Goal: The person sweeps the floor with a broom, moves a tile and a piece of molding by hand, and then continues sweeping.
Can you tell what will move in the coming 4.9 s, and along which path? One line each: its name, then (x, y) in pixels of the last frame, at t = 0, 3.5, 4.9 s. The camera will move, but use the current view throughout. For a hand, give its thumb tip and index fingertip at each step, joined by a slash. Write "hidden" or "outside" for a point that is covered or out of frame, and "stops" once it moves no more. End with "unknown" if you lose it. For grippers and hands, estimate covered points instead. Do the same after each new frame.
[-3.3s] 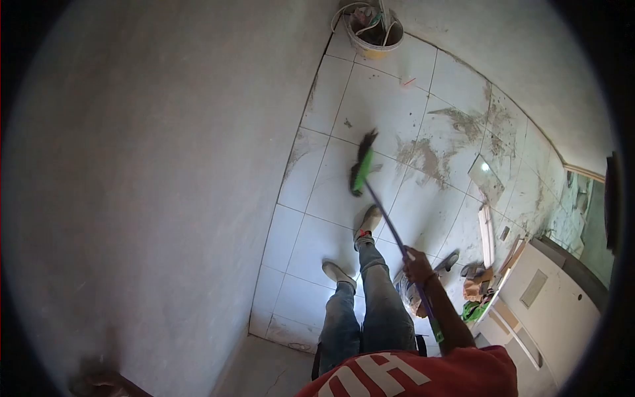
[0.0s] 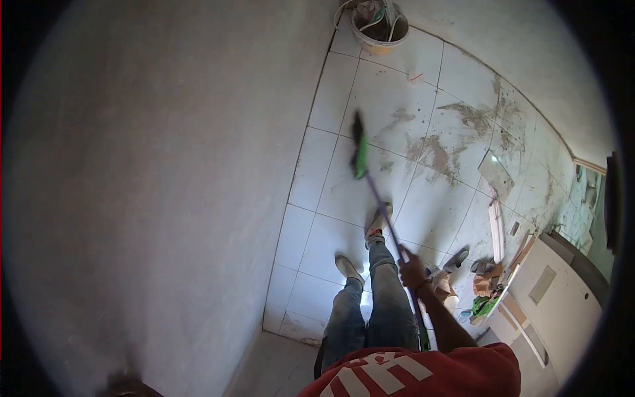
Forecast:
green broom with purple handle: (379, 203) (420, 217) hidden
right hand: (398, 258)/(398, 248) (434, 247)/(431, 242) unknown

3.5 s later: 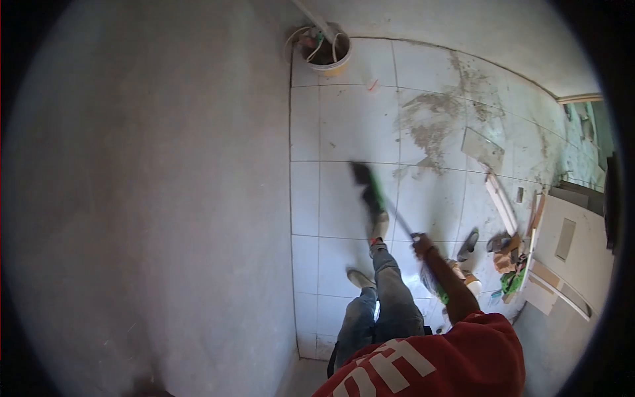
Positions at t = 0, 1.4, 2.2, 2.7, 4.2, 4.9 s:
green broom with purple handle: (396, 215) hidden (446, 290) (470, 194) (505, 63) (500, 62)

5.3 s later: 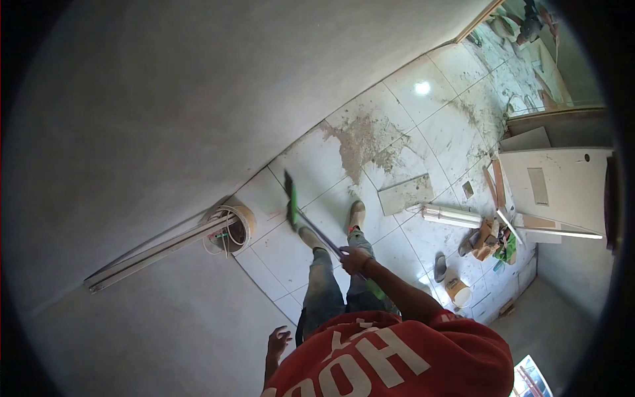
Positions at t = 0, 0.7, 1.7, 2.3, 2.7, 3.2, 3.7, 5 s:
green broom with purple handle: (314, 228) (329, 204) (342, 205) (397, 190) (438, 209) (425, 278) (422, 312) (407, 278)
left hand: (288, 332)/(285, 326) (302, 342)/(299, 338) (291, 313)/(286, 305) (307, 318)/(303, 311) (285, 303)/(280, 294) (287, 283)/(285, 275) (371, 247)/(366, 239) (398, 205)/(398, 189)
right hand: (340, 262)/(338, 260) (358, 241)/(352, 235) (367, 233)/(367, 232) (417, 240)/(413, 227) (430, 246)/(431, 237) (403, 326)/(410, 319) (396, 344)/(401, 340) (406, 299)/(407, 299)

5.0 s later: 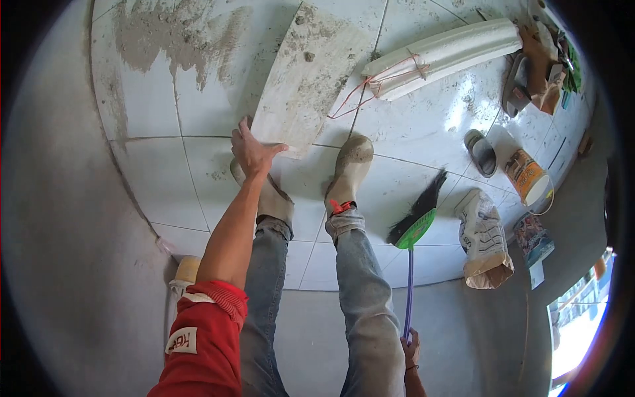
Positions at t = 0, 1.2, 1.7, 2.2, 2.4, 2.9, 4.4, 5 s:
green broom with purple handle: (411, 263) (311, 391) (223, 305) (174, 315) (133, 293) (172, 310) (184, 284) (136, 313)
rectangular beige tile with brown back: (305, 79) (181, 291) (200, 313) (240, 328) (255, 332) (247, 327) (180, 299) (169, 298)
left hand: (283, 148)/(249, 120) (193, 375)/(194, 365) (201, 353)/(204, 348) (238, 361)/(240, 356) (251, 362)/(253, 359) (244, 359)/(246, 356) (188, 340)/(188, 334) (169, 334)/(169, 330)
right hand: (404, 338)/(411, 327) outside outside/(358, 388) (187, 327)/(184, 315) (146, 310)/(144, 293) (195, 338)/(191, 321) (304, 393)/(276, 376) (169, 367)/(165, 349)

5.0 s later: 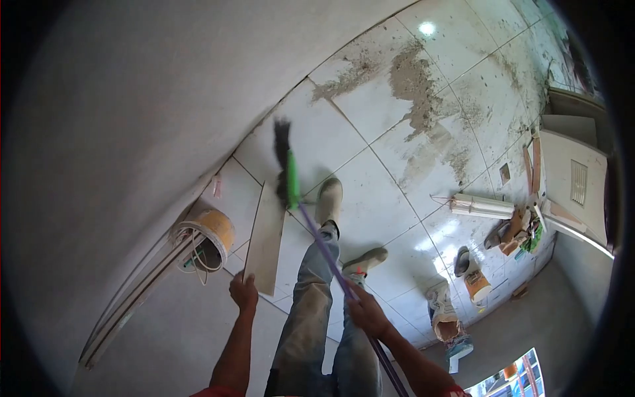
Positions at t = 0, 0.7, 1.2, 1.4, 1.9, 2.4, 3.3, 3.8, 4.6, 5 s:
green broom with purple handle: (314, 230) (343, 183) (446, 173) (437, 188) (421, 196) (401, 245) (400, 233) (417, 208) (411, 205) (413, 201)
rectangular beige tile with brown back: (266, 239) (257, 249) (268, 218) (276, 216) (286, 230) (286, 198) (283, 181) (292, 171) (297, 172) (298, 150)
left hand: (252, 275)/(247, 271) (242, 280)/(236, 277) (248, 252)/(247, 249) (259, 250)/(257, 246) (267, 258)/(264, 253) (267, 231)/(264, 226) (263, 214)/(262, 211) (277, 206)/(276, 200) (287, 214)/(301, 204) (285, 191)/(298, 181)
right hand: (350, 298)/(347, 279) (368, 261)/(366, 242) (441, 219)/(446, 200) (424, 274)/(434, 255) (405, 248)/(415, 231) (387, 305)/(395, 293) (380, 293)/(390, 281) (395, 261)/(407, 250) (387, 260)/(397, 250) (389, 260)/(398, 252)

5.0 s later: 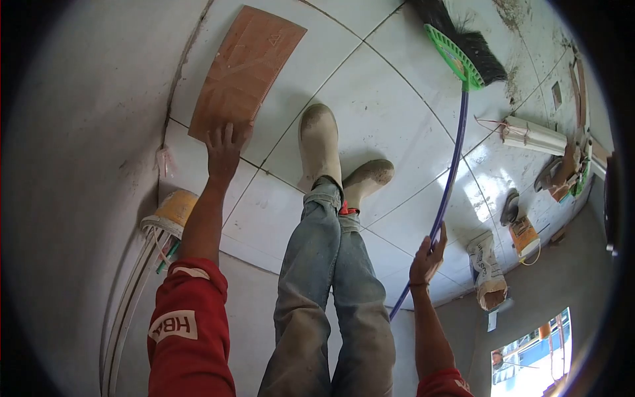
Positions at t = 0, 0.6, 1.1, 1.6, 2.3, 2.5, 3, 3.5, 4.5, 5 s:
green broom with purple handle: (461, 129) (446, 150) (514, 128) (603, 186) (496, 299) (494, 276) (486, 266) (484, 266) (510, 278) (515, 253)
rectangular beige tile with brown back: (245, 77) (259, 64) (266, 70) stops
tied bundle of white molding: (536, 137) (536, 137) (536, 137) (536, 137) (536, 137) (536, 137) (539, 134) (539, 140) (560, 209) (548, 198)
left hand: (235, 146)/(249, 125) (256, 131)/(273, 108) (279, 197)/(266, 164) (312, 352)/(302, 325) (561, 193)/(553, 161) (569, 172)/(565, 152) (553, 165)/(554, 143) (552, 172)/(550, 156) (567, 235)/(566, 227) (554, 221)/(556, 211)
right hand: (428, 240)/(444, 223) (424, 258)/(437, 237) (473, 257)/(494, 234) (546, 301)/(569, 274) (453, 360)/(461, 349) (466, 344)/(471, 333) (486, 337)/(479, 333) (484, 336)/(473, 335) (525, 334)/(514, 331) (555, 306)/(544, 304)

